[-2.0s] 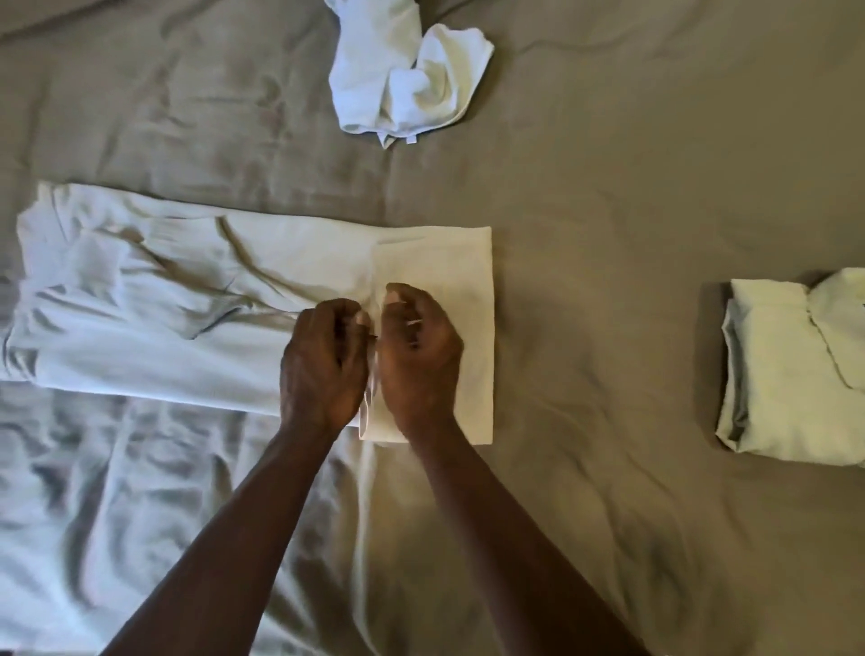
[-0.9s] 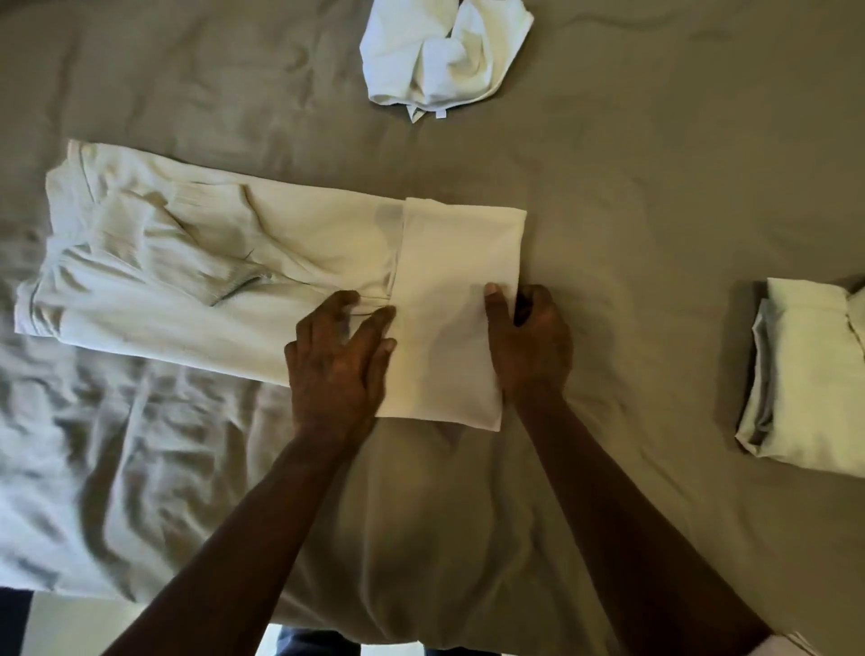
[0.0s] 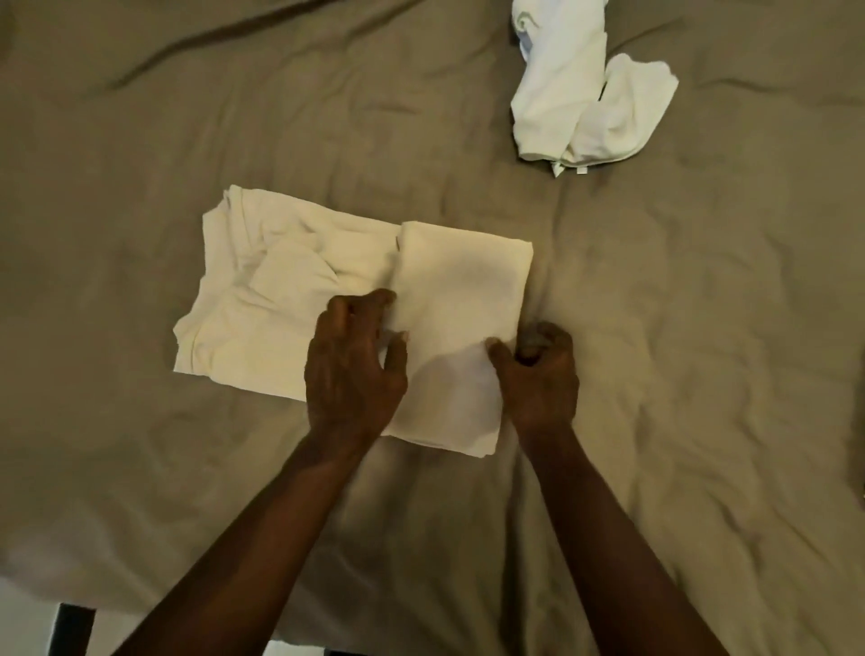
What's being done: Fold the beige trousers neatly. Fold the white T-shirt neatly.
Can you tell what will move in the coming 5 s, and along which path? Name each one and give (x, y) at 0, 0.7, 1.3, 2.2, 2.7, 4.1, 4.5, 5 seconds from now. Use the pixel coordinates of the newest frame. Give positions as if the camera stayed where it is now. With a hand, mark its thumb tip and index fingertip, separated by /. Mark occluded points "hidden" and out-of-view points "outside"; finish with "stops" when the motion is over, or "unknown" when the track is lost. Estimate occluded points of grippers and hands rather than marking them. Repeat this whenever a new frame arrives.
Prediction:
beige T-shirt: (358, 314) (230, 284) (228, 262) (541, 386) (548, 390) outside outside outside
left hand: (407, 335)/(389, 302) (208, 275)/(212, 257) (292, 271)/(279, 265) (491, 348)/(433, 317) (487, 304)/(474, 255) (767, 518)/(683, 452) outside outside
right hand: (491, 340)/(526, 329) (335, 291)/(360, 267) (366, 269)/(316, 283) (566, 421)/(586, 394) (557, 437)/(593, 437) (816, 587)/(818, 524) outside outside

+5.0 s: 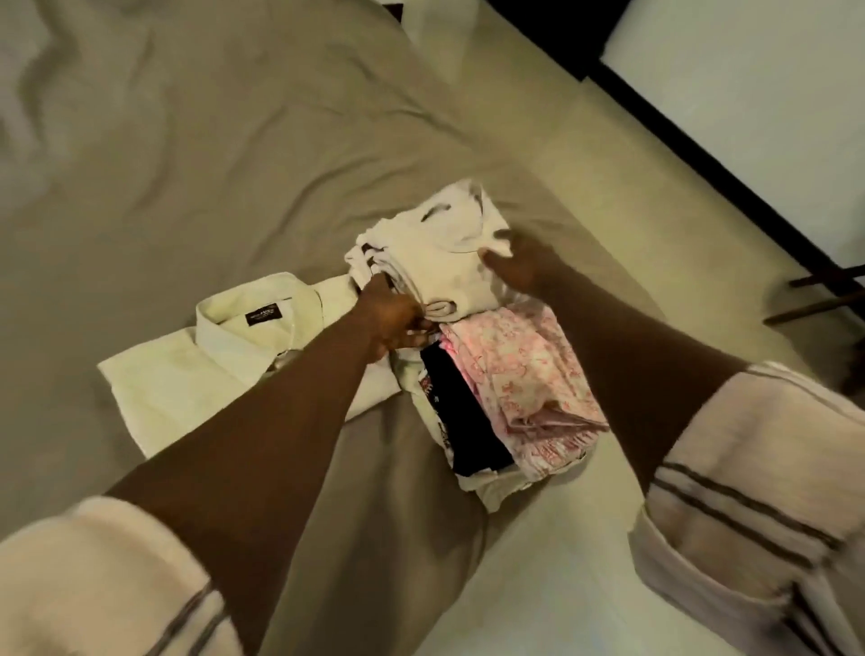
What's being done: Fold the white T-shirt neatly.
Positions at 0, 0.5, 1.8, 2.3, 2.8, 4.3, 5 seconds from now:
beige T-shirt: (443, 254) (423, 254) hidden hidden hidden hidden hidden
left hand: (424, 314)/(415, 285) (33, 448)/(21, 408) unknown
right hand: (477, 253)/(499, 237) (263, 293)/(279, 273) unknown

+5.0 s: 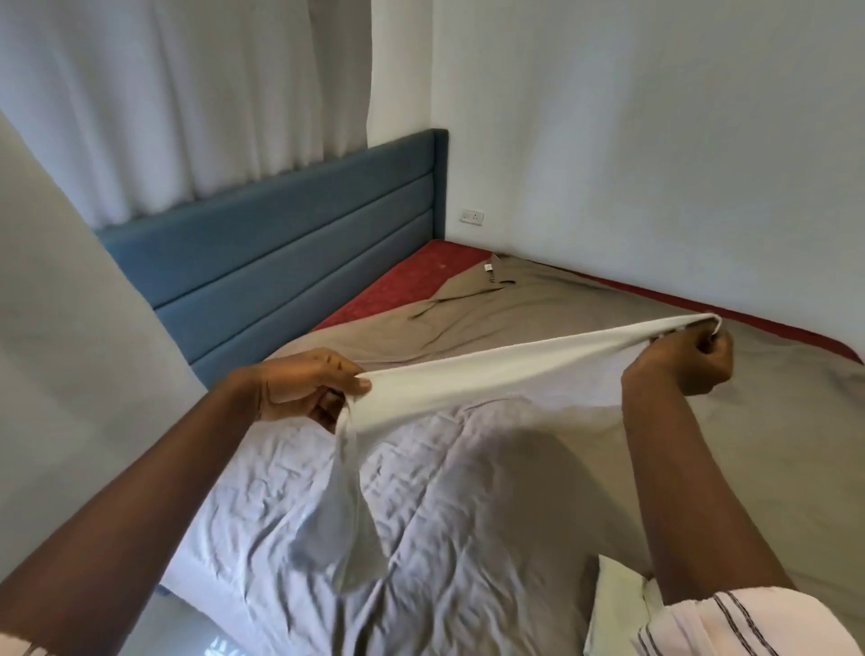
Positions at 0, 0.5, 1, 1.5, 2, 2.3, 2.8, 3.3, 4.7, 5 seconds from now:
white sleeveless T-shirt: (466, 392) (353, 397) (312, 443) (306, 433) (331, 455) (327, 454) (327, 453) (327, 447) (298, 464) (290, 465)
left hand: (369, 399)/(369, 407) (270, 374)/(280, 392) (212, 434)/(213, 438) (222, 430)/(229, 434) (273, 476)/(277, 477) (283, 478)/(281, 485) (283, 432)/(276, 442) (259, 454)/(250, 463) (178, 511)/(162, 524) (195, 533)/(185, 533)
right hand: (711, 328)/(695, 319) (472, 251)/(473, 250) (340, 348)/(348, 353) (360, 354)/(365, 354) (395, 381)/(398, 375) (391, 373)/(397, 367) (372, 358)/(375, 357) (339, 379)/(358, 365) (219, 504)/(229, 500) (198, 508)/(197, 516)

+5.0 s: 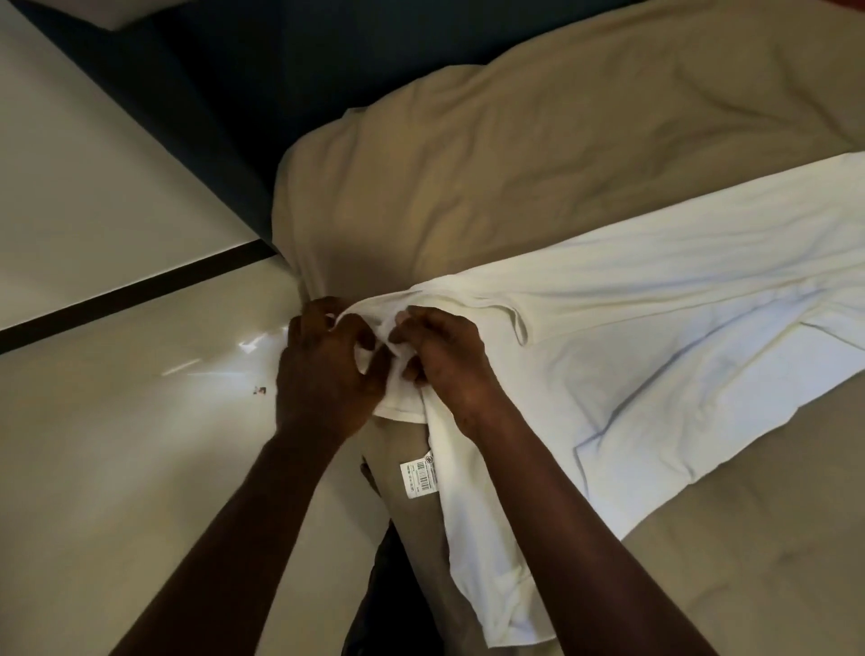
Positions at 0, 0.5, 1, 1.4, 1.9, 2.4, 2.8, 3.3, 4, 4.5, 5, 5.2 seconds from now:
white sleeveless T-shirt: (615, 372) (608, 368) (611, 371) (608, 366) (591, 370) (613, 369) (608, 375) (609, 389) (562, 357) (611, 364) (631, 376) (620, 374)
left hand: (385, 357)/(369, 344) (369, 346)/(333, 289) (304, 346)/(321, 325) (299, 390)/(329, 379) (347, 363)/(336, 366) (314, 392)/(310, 371) (574, 375)/(571, 363) (650, 319)/(664, 315) (663, 383)/(660, 345) (700, 409)/(690, 357) (740, 478)/(758, 445) (782, 505)/(773, 483)
right hand: (406, 320)/(397, 330) (527, 332)/(516, 293) (576, 336)/(558, 303) (560, 377)/(554, 357) (558, 381)/(561, 383) (555, 398)/(561, 396) (709, 331)/(682, 343) (851, 254)/(848, 267) outside outside outside outside

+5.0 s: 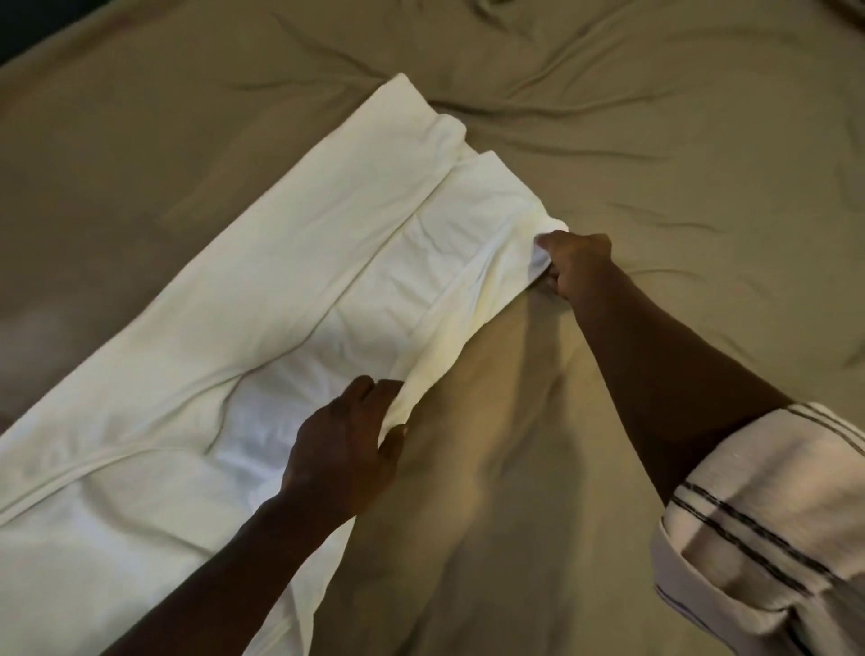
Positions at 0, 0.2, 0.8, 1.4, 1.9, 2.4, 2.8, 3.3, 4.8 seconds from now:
white sleeveless T-shirt: (277, 392) (285, 390) (283, 377) (266, 361) (252, 378) (271, 363) (247, 397) (184, 435) (154, 446)
left hand: (408, 433)/(401, 395) (443, 439)/(433, 421) (368, 346)/(357, 366) (222, 358)/(243, 313) (232, 369)/(225, 357) (206, 368)/(188, 358) outside outside outside
right hand: (530, 231)/(555, 246) (567, 241)/(576, 242) (554, 144)/(550, 145) (399, 151)/(430, 115) (323, 343)/(331, 309) (315, 301)/(339, 274) (236, 521)/(277, 519) (155, 643)/(222, 587) outside

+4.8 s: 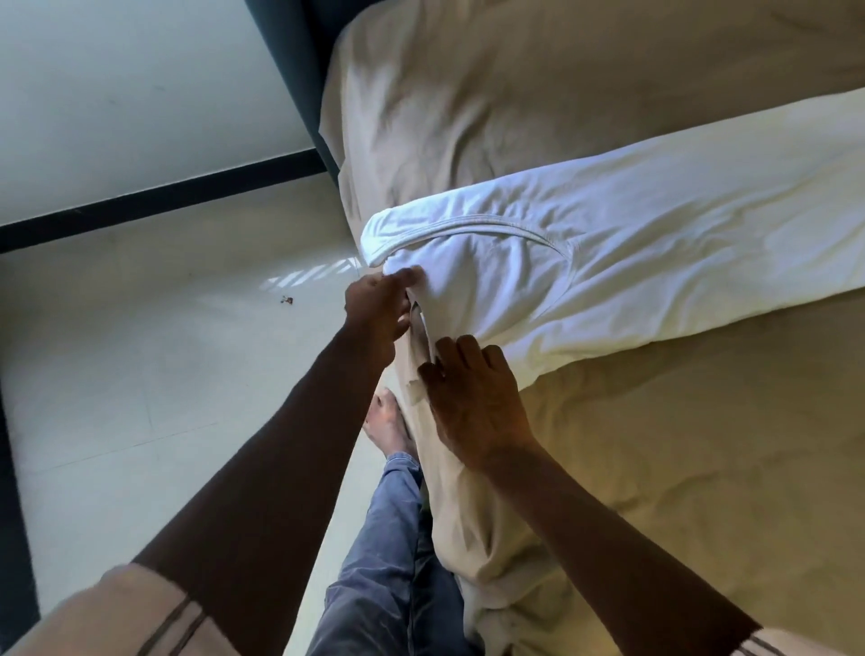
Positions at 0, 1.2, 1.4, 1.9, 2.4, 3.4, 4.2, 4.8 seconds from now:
white sleeveless T-shirt: (635, 243) (648, 233) (649, 239) (648, 239) (645, 242) (661, 249) (695, 237) (685, 241)
left hand: (419, 274)/(409, 282) (334, 225)/(333, 240) (413, 287)/(394, 313) (404, 344)/(407, 366) (423, 380)/(423, 363) (634, 240)/(627, 201) (847, 214)/outside outside
right hand: (444, 393)/(439, 378) (459, 348)/(456, 315) (592, 323)/(583, 303) (529, 340)/(518, 331) (514, 375)/(573, 361) (644, 345)/(683, 318) outside outside

